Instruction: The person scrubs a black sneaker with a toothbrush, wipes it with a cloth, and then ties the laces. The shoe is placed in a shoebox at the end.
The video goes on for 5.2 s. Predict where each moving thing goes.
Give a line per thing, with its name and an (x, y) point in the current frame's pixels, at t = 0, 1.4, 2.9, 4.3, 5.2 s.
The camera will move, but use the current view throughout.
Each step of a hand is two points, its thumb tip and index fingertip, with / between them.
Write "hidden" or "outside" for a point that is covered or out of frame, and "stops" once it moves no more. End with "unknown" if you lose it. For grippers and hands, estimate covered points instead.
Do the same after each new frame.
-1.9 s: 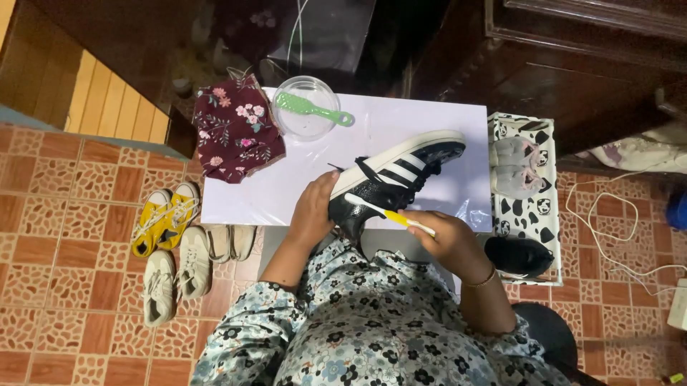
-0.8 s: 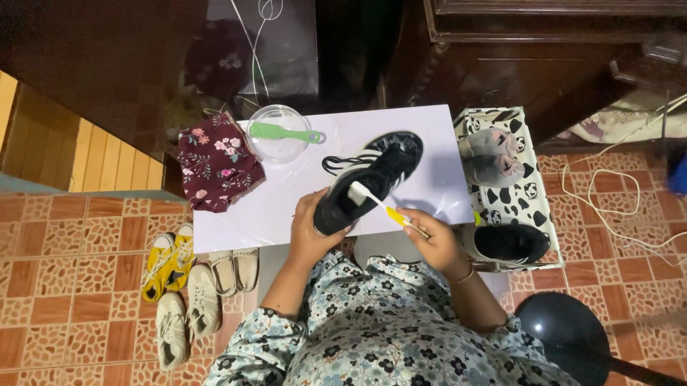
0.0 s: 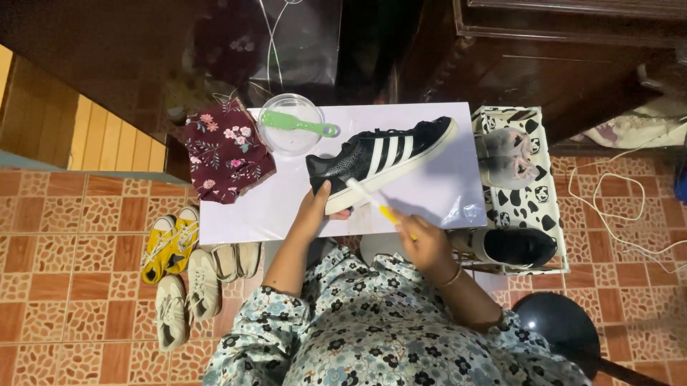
black sneaker with white stripes: (380, 160) (374, 160) (381, 169) (386, 182) (383, 191)
yellow and white toothbrush: (384, 210) (454, 168) (392, 188) (405, 210) (389, 221)
left hand: (328, 182)/(335, 188) (324, 178)/(333, 191) (340, 186)/(331, 184) (367, 218)/(341, 174) (356, 228)/(329, 189)
right hand: (399, 229)/(391, 217) (461, 193)/(459, 179) (403, 205)/(399, 190) (426, 229)/(415, 213) (400, 239)/(389, 219)

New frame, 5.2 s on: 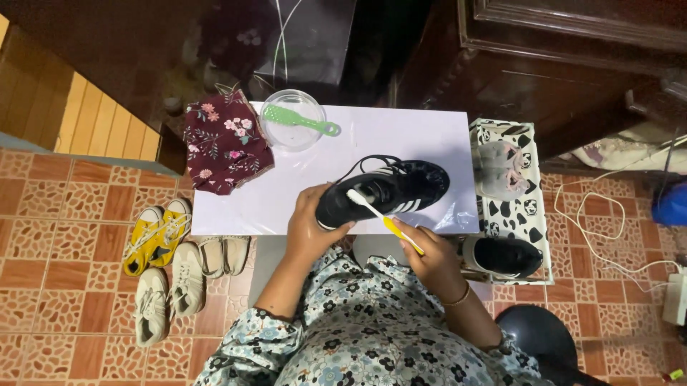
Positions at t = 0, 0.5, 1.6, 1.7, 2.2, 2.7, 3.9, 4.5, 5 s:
black sneaker with white stripes: (383, 192) (368, 192) stops
yellow and white toothbrush: (388, 222) (391, 215) (442, 193) (442, 191) (439, 188) (432, 187) (434, 185) (431, 190) (433, 183)
left hand: (354, 227)/(330, 186) (335, 230)/(308, 191) (336, 232)/(307, 194) (335, 234)/(307, 195) (336, 234)/(307, 194) (337, 234)/(307, 195) (334, 234)/(306, 194) stops
right hand: (397, 241)/(388, 220) (405, 233)/(397, 217) (446, 211)/(444, 190) (448, 212)/(445, 192) (447, 209)/(443, 189) (441, 211)/(437, 190) (442, 206)/(439, 187) (438, 207)/(433, 186) (443, 203)/(437, 182)

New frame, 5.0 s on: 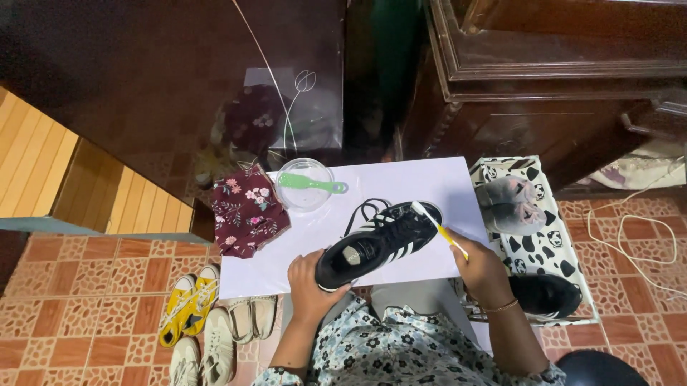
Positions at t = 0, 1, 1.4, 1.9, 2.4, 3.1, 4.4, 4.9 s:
right hand: (454, 248)/(445, 228) (459, 249)/(450, 228) (447, 257)/(441, 241) (461, 252)/(459, 234) (457, 251)/(455, 233) (449, 240)/(444, 219) (448, 253)/(444, 233) (457, 251)/(452, 232)

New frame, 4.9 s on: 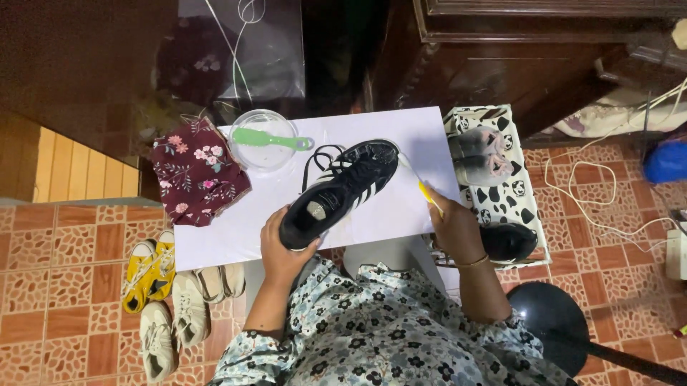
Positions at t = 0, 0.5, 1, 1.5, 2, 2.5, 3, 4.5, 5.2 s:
black sneaker with white stripes: (340, 192) (341, 192) (341, 192) (341, 192) (340, 193) (341, 194) (340, 194) (353, 213) (350, 219)
yellow and white toothbrush: (422, 186) (425, 188) (422, 197) (381, 209) (354, 239) (361, 222) (357, 233) (380, 226) (368, 204)
left hand: (320, 242)/(287, 209) (320, 242)/(286, 210) (319, 242)/(286, 210) (320, 242)/(287, 210) (320, 242)/(287, 210) (320, 244)/(287, 212) (320, 244)/(288, 211) (307, 244)/(300, 209) (305, 241)/(307, 219)
right hand: (429, 207)/(424, 187) (435, 209)/(429, 189) (436, 217)/(424, 198) (399, 233)/(387, 214) (379, 253)/(361, 238) (382, 243)/(369, 225) (383, 247)/(367, 234) (404, 253)/(401, 249) (390, 224)/(377, 209)

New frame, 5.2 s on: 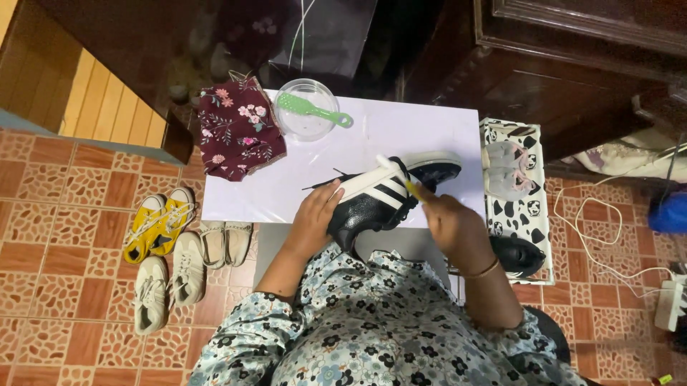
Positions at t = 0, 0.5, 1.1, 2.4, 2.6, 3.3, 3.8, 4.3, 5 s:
black sneaker with white stripes: (384, 197) (388, 195) (387, 190) (387, 187) (387, 186) (385, 181) (386, 183) (400, 169) (422, 161)
yellow and white toothbrush: (408, 184) (427, 184) (460, 170) (426, 179) (451, 167) (365, 198) (405, 194) (435, 189) (455, 200)
left hand: (334, 213)/(345, 189) (338, 216)/(343, 188) (344, 218)/(340, 185) (343, 218)/(338, 185) (343, 216)/(338, 182) (347, 216)/(306, 173) (342, 217)/(339, 180) (380, 216)/(370, 171) (418, 196)/(391, 152)
right hand: (427, 207)/(416, 191) (447, 207)/(438, 188) (470, 197)/(468, 176) (442, 200)/(436, 190) (461, 192)/(457, 169) (385, 216)/(375, 201) (421, 212)/(406, 196) (443, 209)/(437, 189) (469, 224)/(464, 204)

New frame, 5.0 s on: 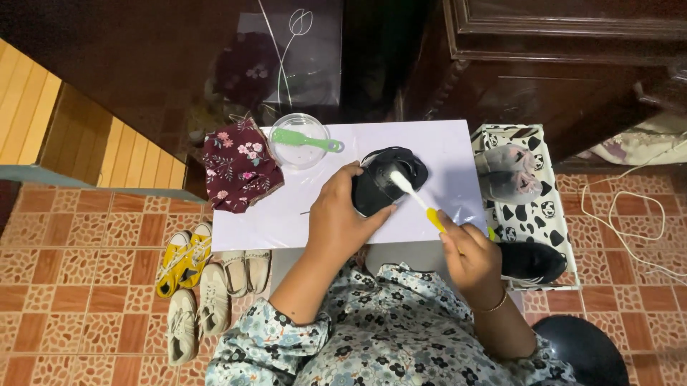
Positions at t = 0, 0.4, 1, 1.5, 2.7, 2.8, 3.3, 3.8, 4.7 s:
black sneaker with white stripes: (388, 179) (384, 192) (381, 183) (385, 193) (388, 195) (388, 194) (387, 195) (383, 193) (385, 201)
yellow and white toothbrush: (429, 212) (411, 220) (414, 211) (401, 207) (391, 211) (388, 216) (434, 209) (470, 193) (464, 193)
left hand: (387, 213)/(358, 174) (372, 229)/(350, 187) (356, 224)/(334, 189) (343, 199)/(330, 186) (330, 200)/(325, 182) (331, 199)/(325, 182) (329, 199)/(325, 182) (327, 198)/(324, 184) (339, 218)/(330, 200)
right hand: (446, 234)/(438, 215) (428, 240)/(420, 220) (426, 234)/(421, 214) (410, 226)/(402, 206) (406, 229)/(397, 209) (405, 237)/(395, 218) (444, 226)/(439, 209) (478, 217)/(476, 198) (473, 214)/(470, 194)

